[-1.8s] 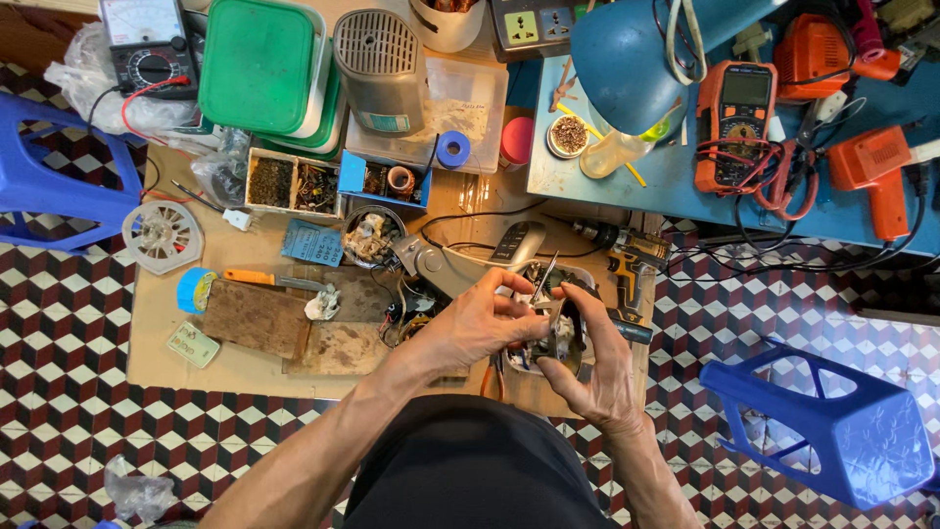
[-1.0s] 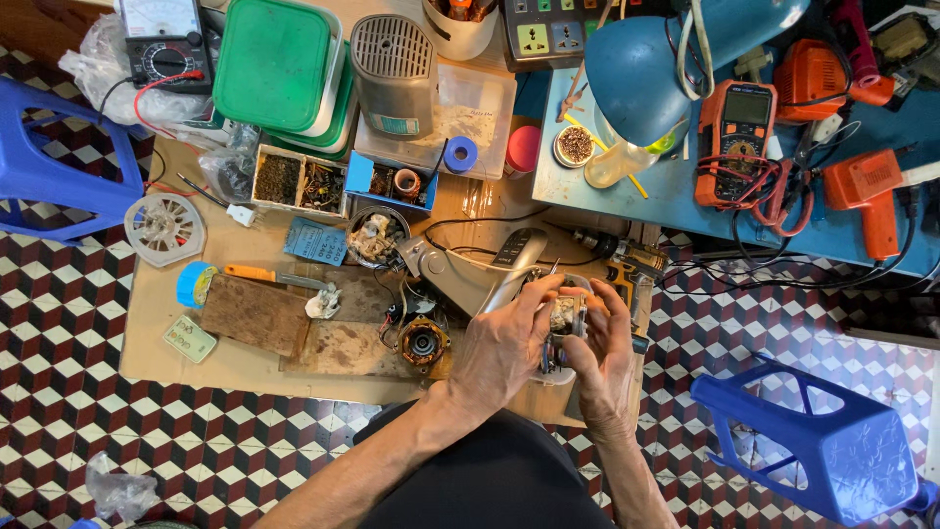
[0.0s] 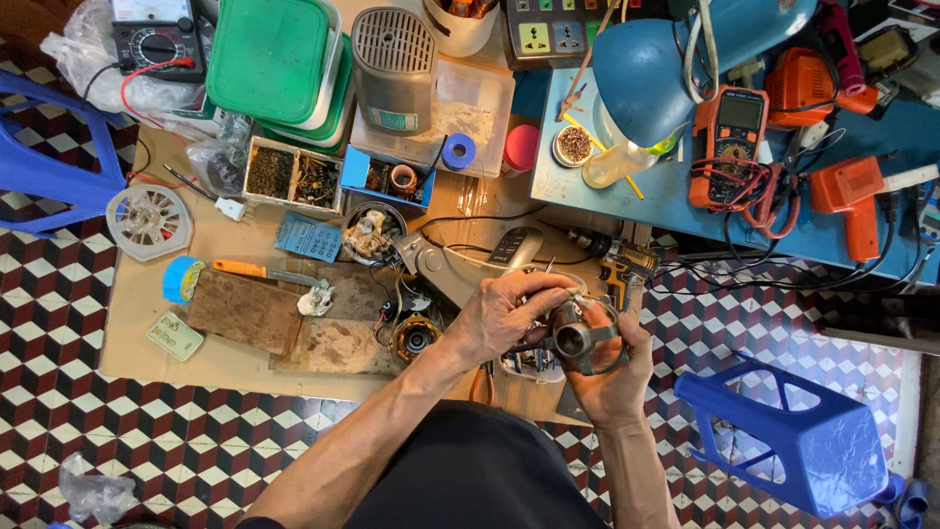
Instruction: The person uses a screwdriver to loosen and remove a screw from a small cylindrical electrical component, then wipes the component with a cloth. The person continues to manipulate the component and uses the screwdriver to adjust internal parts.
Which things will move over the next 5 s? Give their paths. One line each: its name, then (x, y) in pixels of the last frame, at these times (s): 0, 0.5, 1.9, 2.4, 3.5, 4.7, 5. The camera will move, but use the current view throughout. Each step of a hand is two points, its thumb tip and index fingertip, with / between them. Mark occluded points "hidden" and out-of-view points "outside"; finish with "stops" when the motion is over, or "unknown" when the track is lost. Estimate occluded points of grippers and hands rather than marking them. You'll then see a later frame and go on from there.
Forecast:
round metal motor end housing: (585, 336) (586, 313) (538, 314) (551, 302) (541, 304) (552, 290) (542, 313)
small stained cloth wad: (577, 297) (556, 307) (549, 300) (540, 297) (544, 278) (571, 264) (555, 292)
left hand: (560, 296)/(576, 289) (554, 314)/(559, 294) (549, 317)/(551, 287) (531, 309)/(544, 280) (535, 277)/(539, 258) (535, 307)/(545, 292) (540, 345)/(538, 308)
right hand: (630, 320)/(582, 299) (614, 294)/(571, 277) (576, 298)/(566, 283) (533, 328)/(574, 272) (515, 327)/(566, 268) (550, 320)/(584, 268) (583, 291)/(567, 288)

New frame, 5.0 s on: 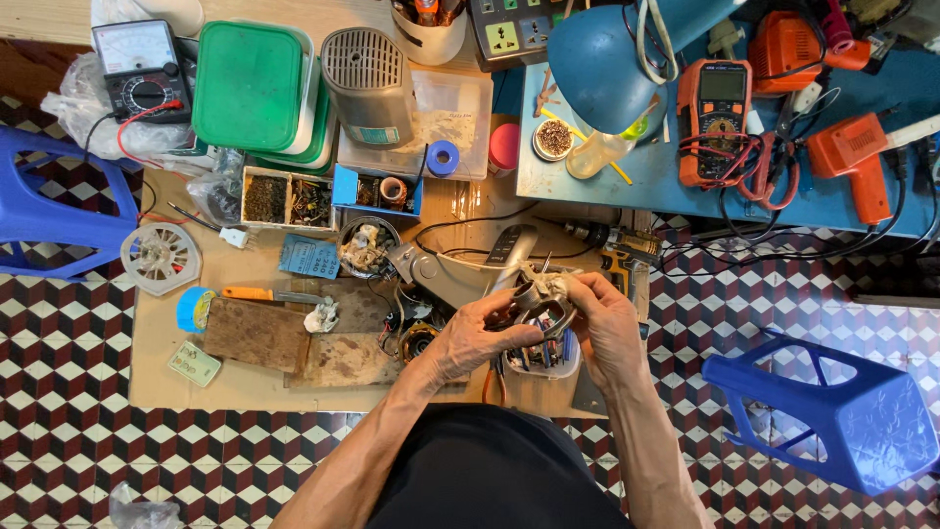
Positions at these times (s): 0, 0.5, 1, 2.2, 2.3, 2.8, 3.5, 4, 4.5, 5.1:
round metal motor end housing: (538, 304) (535, 299) (517, 314) (491, 268) (494, 270) (474, 279) (470, 284) (324, 318) (330, 338) (357, 315)
small stained cloth wad: (551, 282) (570, 276) (539, 282) (547, 284) (530, 301) (541, 298) (495, 298) (548, 318) (551, 347) (555, 384)
left hand: (535, 336)/(536, 300) (518, 292)/(536, 292) (510, 290)/(527, 303) (455, 254)/(506, 263) (457, 248)/(517, 261) (438, 261)/(501, 273) (432, 270)/(481, 278) (281, 317)/(339, 304) (297, 307)/(343, 317) (329, 286)/(367, 314)
right hand: (578, 279)/(563, 277) (585, 274)/(583, 257) (554, 283)/(547, 270) (543, 302)/(549, 286) (527, 310)/(526, 294) (549, 310)/(557, 295) (513, 309)/(514, 295) (546, 317)/(546, 302) (557, 341)/(559, 348) (569, 387)/(562, 373)

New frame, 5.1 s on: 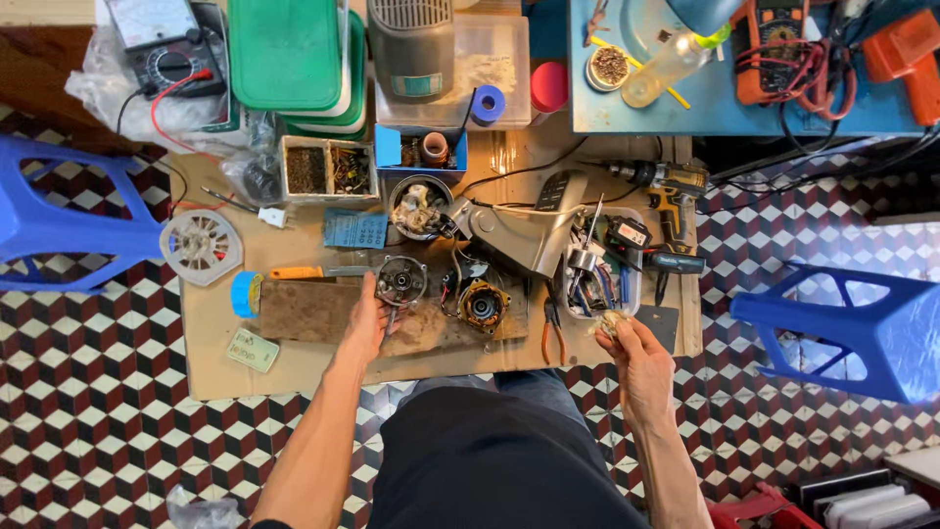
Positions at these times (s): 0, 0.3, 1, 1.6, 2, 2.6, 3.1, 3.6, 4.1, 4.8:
round metal motor end housing: (401, 281) (397, 299) stops
small stained cloth wad: (609, 323) (594, 318) (479, 318) (497, 290) hidden hidden hidden hidden hidden (486, 212)
cylindrical motor rotor with steel shaft: (583, 259) (583, 259) (583, 259) (583, 259) (583, 259) (583, 259) (583, 259) (587, 266) (609, 267) (637, 191)
left hand: (370, 253)/(409, 279) (352, 266)/(365, 254) (469, 298)/(487, 294) (486, 233)/(518, 271) (491, 271)/(501, 273) (479, 269)/(496, 285) (490, 279)/(502, 299) (511, 287)/(509, 297) (558, 290)/(540, 283) (528, 197)/(501, 174)
right hand: (626, 323)/(613, 313) (609, 323)/(604, 307) (487, 343)/(490, 312) (583, 320)/(540, 292) (578, 275)/(590, 270) (566, 233)/(571, 247) (570, 294)/(581, 293) (547, 273)/(576, 286) (573, 285)/(596, 281) (596, 237)/(603, 213)

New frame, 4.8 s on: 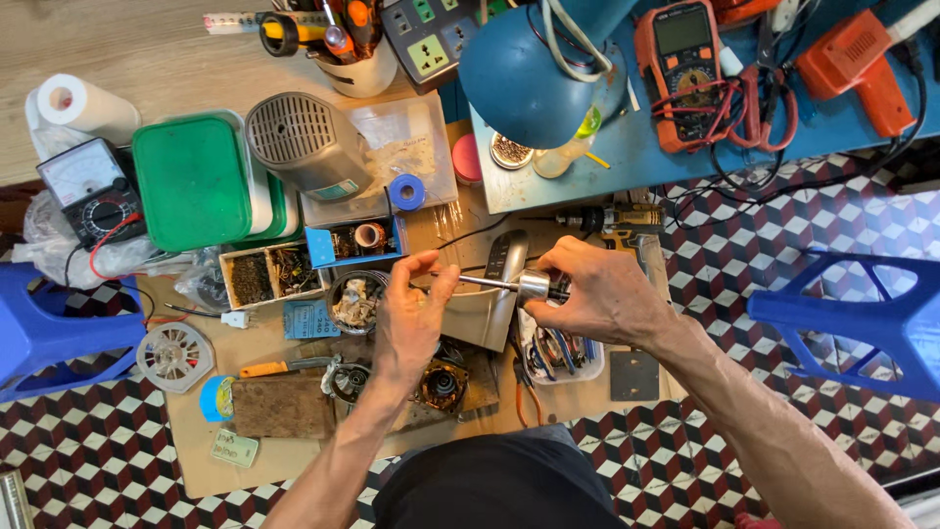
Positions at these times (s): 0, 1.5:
cylindrical motor rotor with steel shaft: (532, 285) (516, 179)
left hand: (458, 272)/(433, 247) (449, 121)/(466, 125)
right hand: (536, 303)/(545, 273) (562, 230)/(553, 226)

